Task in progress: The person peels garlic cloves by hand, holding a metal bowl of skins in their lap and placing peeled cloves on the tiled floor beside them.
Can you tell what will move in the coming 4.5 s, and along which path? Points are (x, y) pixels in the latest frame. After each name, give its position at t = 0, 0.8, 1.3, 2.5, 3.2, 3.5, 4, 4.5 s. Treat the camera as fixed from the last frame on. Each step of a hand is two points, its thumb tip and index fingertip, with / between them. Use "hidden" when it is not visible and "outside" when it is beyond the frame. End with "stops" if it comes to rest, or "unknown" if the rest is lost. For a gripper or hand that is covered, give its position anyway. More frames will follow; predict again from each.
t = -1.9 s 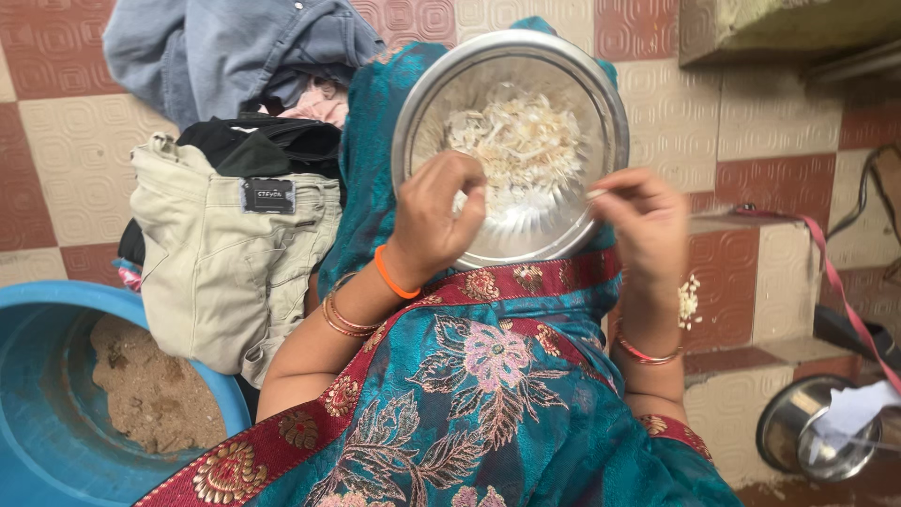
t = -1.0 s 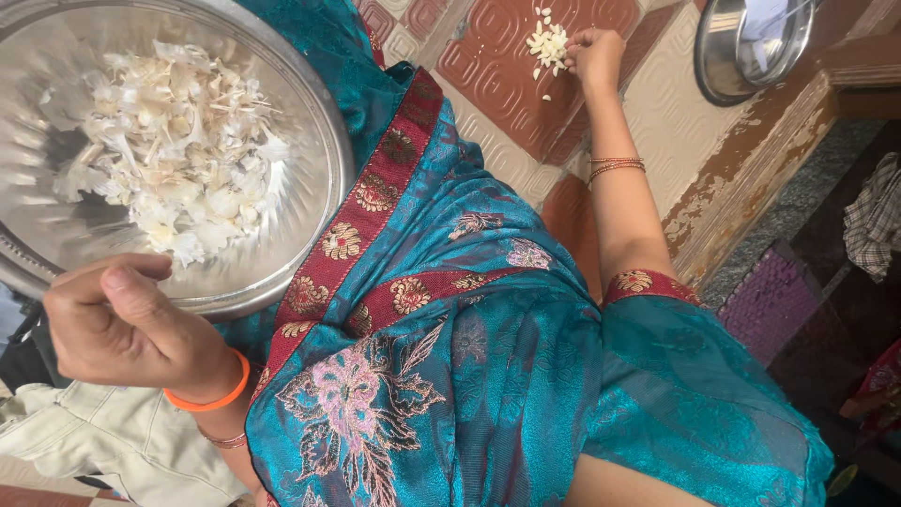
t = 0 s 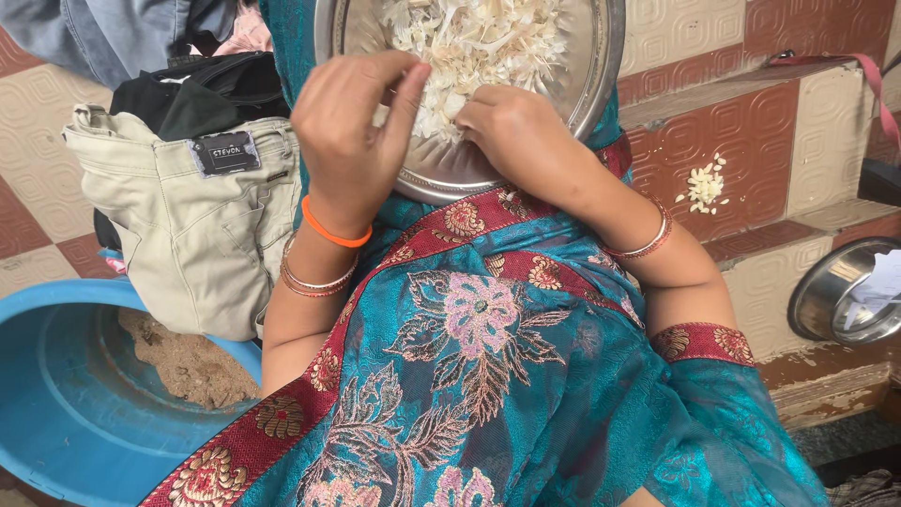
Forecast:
small garlic clove: hidden (484, 99) (489, 109) (616, 146) hidden hidden hidden (487, 125)
left hand: (424, 69)/(412, 68) (464, 104)/(468, 92) (481, 118)/(485, 92) (427, 58)/(426, 39) (434, 71)/(422, 58) (437, 78)/(426, 69) (438, 102)/(420, 93) (470, 156)/(474, 128)
right hand: (466, 132)/(464, 124) (499, 108)/(503, 84) (495, 120)/(482, 95) (614, 146)/(615, 137) (610, 144)/(608, 141) (624, 154)/(626, 152) (645, 135)/(654, 127) (503, 119)/(528, 93)

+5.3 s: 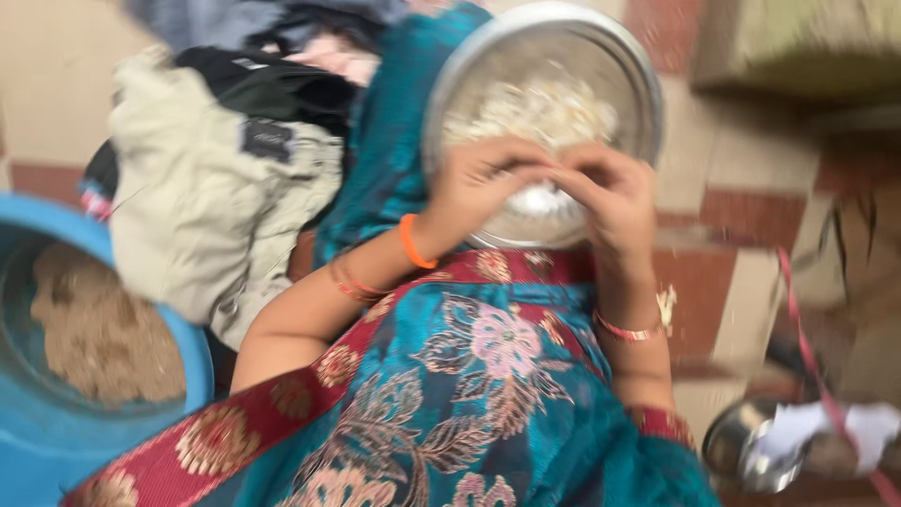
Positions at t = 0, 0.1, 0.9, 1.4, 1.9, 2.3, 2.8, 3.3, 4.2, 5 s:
small garlic clove: (553, 166) (553, 163) (550, 167) (558, 166) (547, 171) (541, 161) (576, 171) hidden hidden hidden
left hand: (544, 178)/(551, 168) (545, 172)/(552, 162) (539, 167)/(552, 160) (549, 172)/(555, 158) (540, 169)/(541, 166) (535, 159)/(535, 164) (526, 153)/(522, 171) (533, 148)/(512, 144) (510, 124)/(525, 104) (541, 161)/(543, 147)
right hand: (558, 176)/(561, 170) (562, 172)/(563, 165) (579, 149)/(577, 158) (559, 179)/(570, 170) (552, 182)/(564, 171) (548, 179)/(556, 162) (597, 172)/(600, 161) (693, 245)/(696, 242) (538, 200)/(529, 189) (616, 207)/(627, 198)

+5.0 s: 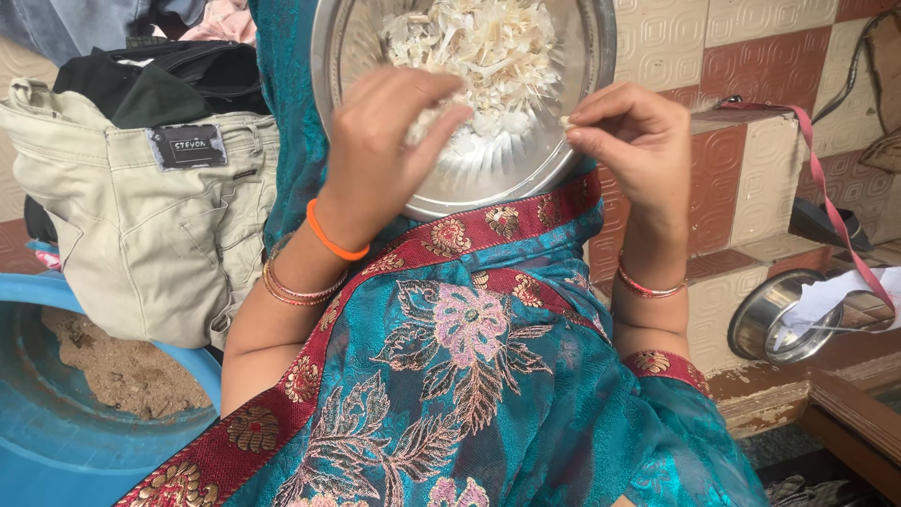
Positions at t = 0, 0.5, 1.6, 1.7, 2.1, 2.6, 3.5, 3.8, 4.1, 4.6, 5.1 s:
small garlic clove: (567, 124) (559, 140) (614, 100) (550, 115) (496, 125) (488, 129) (472, 108) (475, 115) (478, 120) (465, 109) (474, 119)
left hand: (456, 103)/(451, 86) (498, 153)/(497, 138) (490, 144)/(485, 123) (499, 154)/(496, 126) (485, 138)/(486, 123) (476, 145)/(477, 137) (458, 115)/(457, 105) (459, 122)/(458, 111) (464, 124)/(464, 114) (458, 114)/(455, 107) (465, 130)/(467, 115)
right hand: (568, 132)/(579, 119) (574, 145)/(577, 134) (614, 108)/(636, 91) (563, 115)/(584, 92) (501, 127)/(512, 117) (492, 132)/(499, 120) (484, 118)/(489, 109) (490, 120)/(496, 112) (488, 116)/(492, 114) (510, 100)/(517, 101) (489, 126)/(494, 112)

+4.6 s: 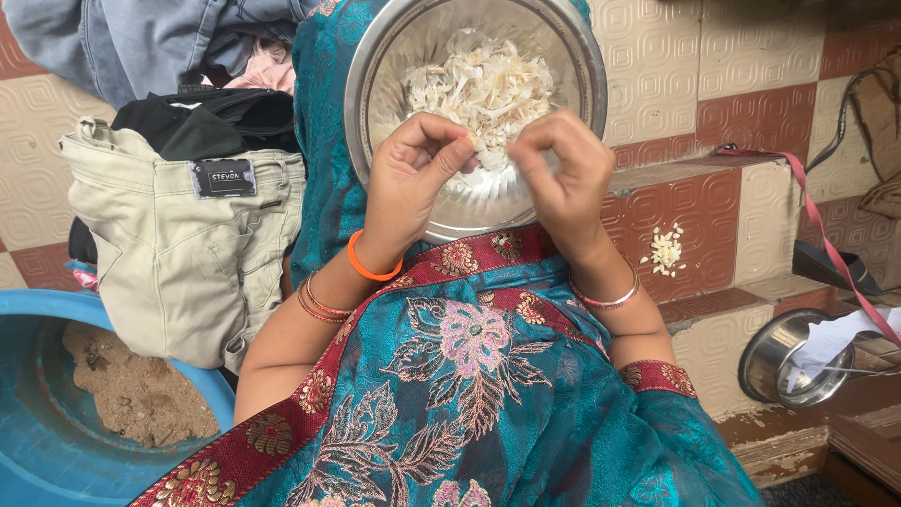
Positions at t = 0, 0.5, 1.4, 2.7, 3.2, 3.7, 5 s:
small garlic clove: (474, 146) (483, 156) (478, 146) (484, 155) (495, 159) (547, 137) hidden
left hand: (468, 151)/(466, 145) (475, 165)/(476, 152) (463, 155)/(466, 144) (479, 162)/(476, 145) (470, 167)/(463, 159) (480, 166)/(464, 160) (444, 118)/(438, 96)
right hand: (515, 139)/(521, 140) (496, 161)/(500, 149) (518, 150)/(531, 156) (494, 159)/(498, 149) (497, 164)/(501, 152) (560, 138)/(568, 126) (532, 165)/(532, 156)

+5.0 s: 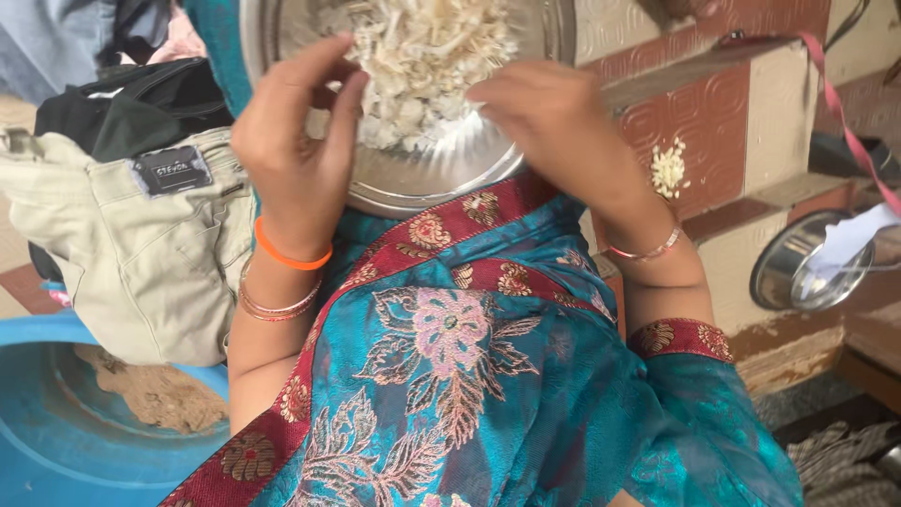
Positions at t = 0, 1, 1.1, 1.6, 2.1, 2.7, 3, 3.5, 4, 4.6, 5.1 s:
small garlic clove: hidden hidden hidden hidden hidden hidden hidden hidden hidden (384, 78) (452, 113)
left hand: (361, 73)/(343, 47) (374, 81)/(366, 75) (374, 83)/(366, 77) (423, 111)/(420, 75) (362, 86)/(360, 56) (383, 133)/(372, 132) (369, 134)/(364, 136) (365, 128)/(362, 121) (365, 125)/(361, 122) (376, 116)/(367, 103) (430, 132)/(429, 107)
right hand: (491, 107)/(487, 97) (451, 97)/(447, 82) (451, 93)/(449, 80) (455, 88)/(454, 81) (435, 71)/(426, 64) (414, 81)/(397, 53) (415, 70)/(415, 51) (404, 72)/(392, 66) (388, 85)/(380, 74) (394, 84)/(395, 66) (477, 104)/(475, 99)

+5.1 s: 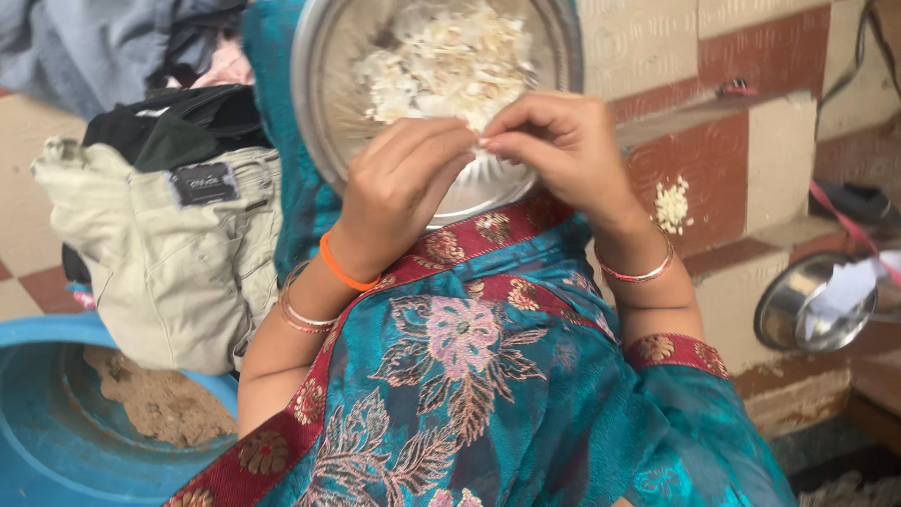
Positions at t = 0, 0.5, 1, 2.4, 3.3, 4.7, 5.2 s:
left hand: (462, 156)/(464, 134) (470, 150)/(472, 130) (472, 152)/(471, 134) (457, 158)/(456, 132) (462, 160)/(458, 145) (461, 160)/(456, 143) (455, 155)/(446, 136)
right hand: (503, 135)/(501, 131) (600, 176)/(619, 179) (599, 178)/(610, 180) (476, 151)/(475, 136) (477, 146)/(483, 144) (478, 149)/(484, 140) (463, 147)/(465, 153)

